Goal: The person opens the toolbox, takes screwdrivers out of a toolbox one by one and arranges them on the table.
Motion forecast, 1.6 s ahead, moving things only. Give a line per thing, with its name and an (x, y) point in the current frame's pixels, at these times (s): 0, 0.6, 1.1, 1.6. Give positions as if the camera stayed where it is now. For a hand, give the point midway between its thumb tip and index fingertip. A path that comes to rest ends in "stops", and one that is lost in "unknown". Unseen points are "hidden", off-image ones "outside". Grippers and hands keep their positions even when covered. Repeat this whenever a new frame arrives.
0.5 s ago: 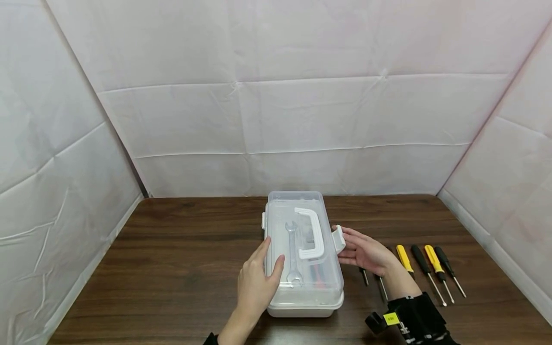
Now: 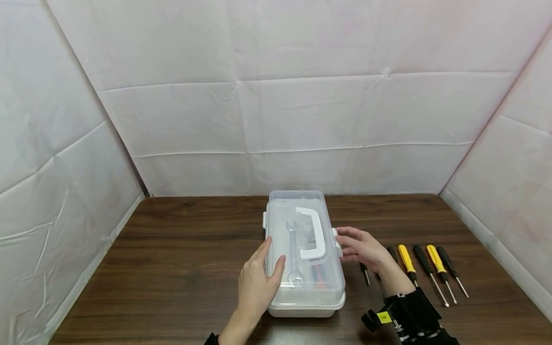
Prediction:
right hand: (336, 232) (334, 237) (333, 241) (334, 214)

